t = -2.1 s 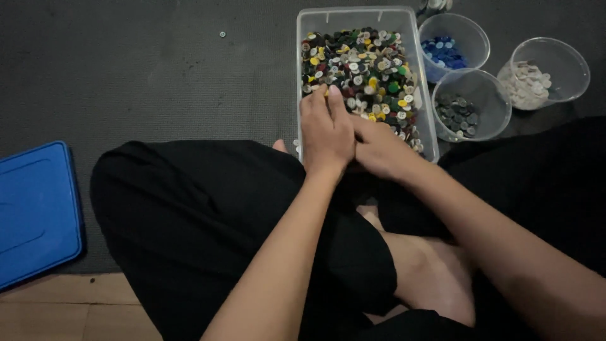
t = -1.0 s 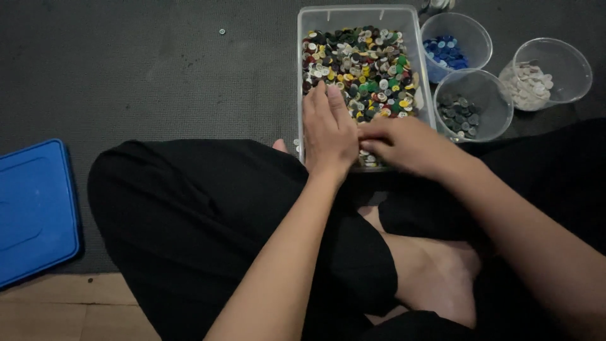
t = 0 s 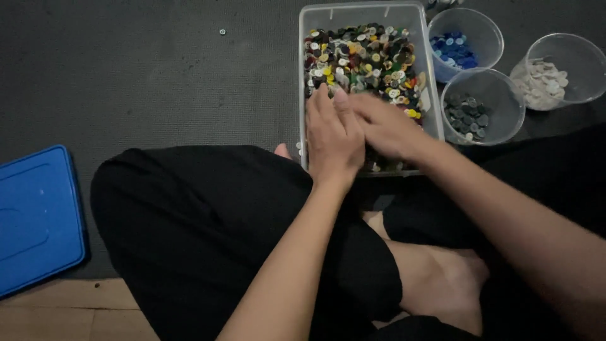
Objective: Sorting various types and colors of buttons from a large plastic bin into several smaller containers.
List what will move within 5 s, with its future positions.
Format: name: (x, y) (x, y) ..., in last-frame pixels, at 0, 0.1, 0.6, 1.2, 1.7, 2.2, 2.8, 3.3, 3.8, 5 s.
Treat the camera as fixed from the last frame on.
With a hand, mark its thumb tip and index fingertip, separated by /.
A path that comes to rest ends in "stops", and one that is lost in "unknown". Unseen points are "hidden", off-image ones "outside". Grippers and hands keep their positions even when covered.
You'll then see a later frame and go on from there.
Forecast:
small bluish button: hidden hidden hidden (366, 87) (360, 85) (375, 69) hidden hidden hidden hidden
handful of mixed buttons: hidden hidden hidden hidden hidden hidden hidden (362, 48) (367, 60) hidden
left hand: (338, 93)/(325, 87) (338, 94)/(324, 88) (340, 93)/(330, 90) (342, 93)/(331, 91) (346, 96)/(332, 93) (345, 95)/(334, 93) (343, 98)/(329, 85) (341, 49)/(306, 33) (330, 5)/(353, 36) (319, 84)/(325, 71)
right hand: (346, 117)/(334, 108) (350, 129)/(337, 118) (373, 138)/(362, 127) (370, 90)/(370, 88) (364, 89)/(366, 85) (380, 66)/(379, 83) (464, 38)/(468, 27) (382, 36)/(393, 19) (405, 20)/(367, 45) (421, 139)/(411, 127)

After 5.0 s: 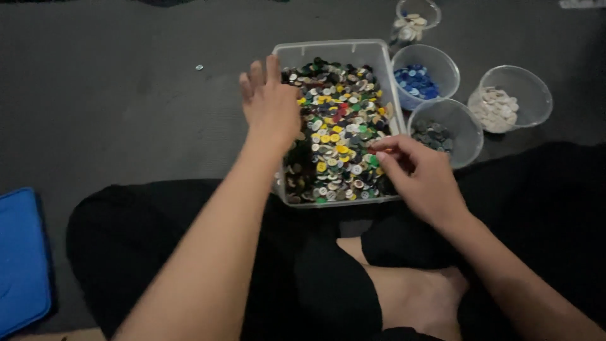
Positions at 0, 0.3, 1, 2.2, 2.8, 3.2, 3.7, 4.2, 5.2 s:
left hand: (287, 110)/(292, 98) (279, 109)/(278, 102) (275, 114)/(279, 104) (272, 136)/(272, 116) (271, 127)/(270, 122) (278, 133)/(280, 122) (281, 139)/(287, 130) (309, 157)/(300, 155) (265, 138)/(266, 127)
right hand: (382, 160)/(373, 149) (387, 163)/(377, 155) (393, 161)/(378, 152) (361, 178)/(361, 168) (359, 140)/(354, 126) (329, 160)/(318, 153) (366, 146)/(359, 138) (364, 165)/(354, 160) (338, 196)/(338, 191)

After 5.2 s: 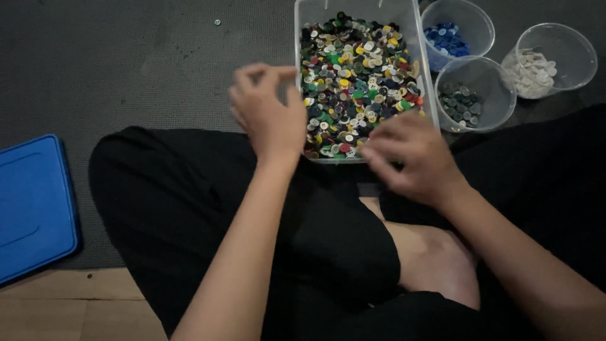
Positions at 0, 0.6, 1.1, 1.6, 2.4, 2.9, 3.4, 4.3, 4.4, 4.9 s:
small white button: hidden hidden hidden (354, 124) (354, 120) (374, 97) hidden hidden hidden hidden
left hand: (292, 92)/(294, 79) (340, 126)/(336, 124) (347, 133)/(337, 130) (348, 129)/(337, 132) (342, 121)/(340, 119) (342, 127)/(338, 119) (332, 116)/(330, 113) (319, 109)/(323, 103) (330, 113)/(328, 107) (337, 118)/(330, 121)
right hand: (364, 153)/(364, 148) (416, 88)/(383, 71) (370, 132)/(364, 121) (360, 130)/(359, 122) (355, 126)/(362, 127) (377, 100)/(374, 100) (384, 100)/(392, 80) (359, 131)/(356, 122) (357, 131)/(355, 122) (349, 134)/(353, 125)

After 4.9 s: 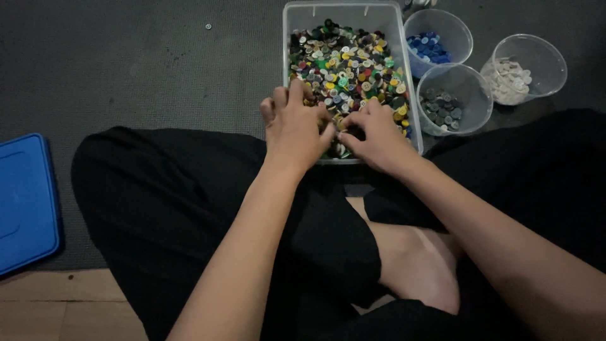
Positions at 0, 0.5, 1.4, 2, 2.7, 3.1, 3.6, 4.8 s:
small blue button: hidden (358, 106) (369, 88) hidden hidden hidden hidden hidden
left hand: (328, 123)/(321, 125) (311, 112)/(314, 112) (314, 97)/(321, 89) (303, 107)/(312, 92) (303, 113)/(309, 113) (304, 116)/(311, 114) (325, 99)/(322, 105) (278, 103)/(259, 94)
right hand: (340, 138)/(344, 129) (350, 114)/(351, 109) (370, 91)/(360, 86) (373, 113)/(367, 100) (335, 136)/(332, 133) (332, 143)/(332, 138) (346, 94)/(343, 109) (431, 42)/(423, 39)

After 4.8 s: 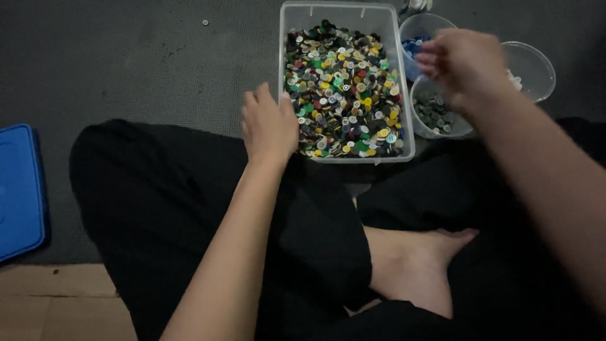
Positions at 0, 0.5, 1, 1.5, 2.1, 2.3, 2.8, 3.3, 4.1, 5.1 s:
dark blue button: hidden hidden hidden hidden hidden hidden hidden hidden (372, 66) (447, 15)
left hand: (284, 98)/(264, 88) (286, 88)/(285, 100) (285, 87)/(282, 97) (284, 88)/(287, 105) (286, 94)/(276, 84) (281, 103)/(281, 78) (295, 95)/(295, 96) (324, 89)/(318, 84) (342, 73)/(335, 74) (293, 105)/(288, 96)
right hand: (440, 41)/(432, 38) (297, 116)/(312, 83) (348, 108)/(334, 106) (360, 150)/(362, 158) (375, 71)/(353, 68) (379, 98)/(370, 95) (353, 105)/(350, 94) (369, 70)/(369, 66) (377, 68)/(376, 72) (466, 20)/(467, 12)

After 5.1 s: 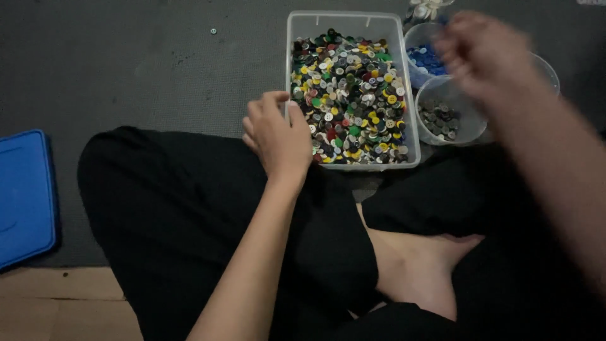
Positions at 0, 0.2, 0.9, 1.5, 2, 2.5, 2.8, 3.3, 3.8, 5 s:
left hand: (293, 108)/(288, 100) (288, 116)/(285, 104) (289, 120)/(296, 103) (293, 121)/(294, 106) (295, 119)/(294, 103) (301, 120)/(299, 104) (302, 119)/(299, 104) (303, 119)/(300, 106) (318, 136)/(319, 120) (314, 122)/(311, 122)
right hand: (461, 25)/(461, 17) (449, 60)/(440, 54) (404, 148)/(413, 130) (397, 140)/(409, 142) (496, 23)/(498, 5) (409, 138)/(434, 79) (420, 126)/(442, 128) (490, 48)/(487, 40) (409, 136)/(401, 120) (405, 97)/(402, 100)

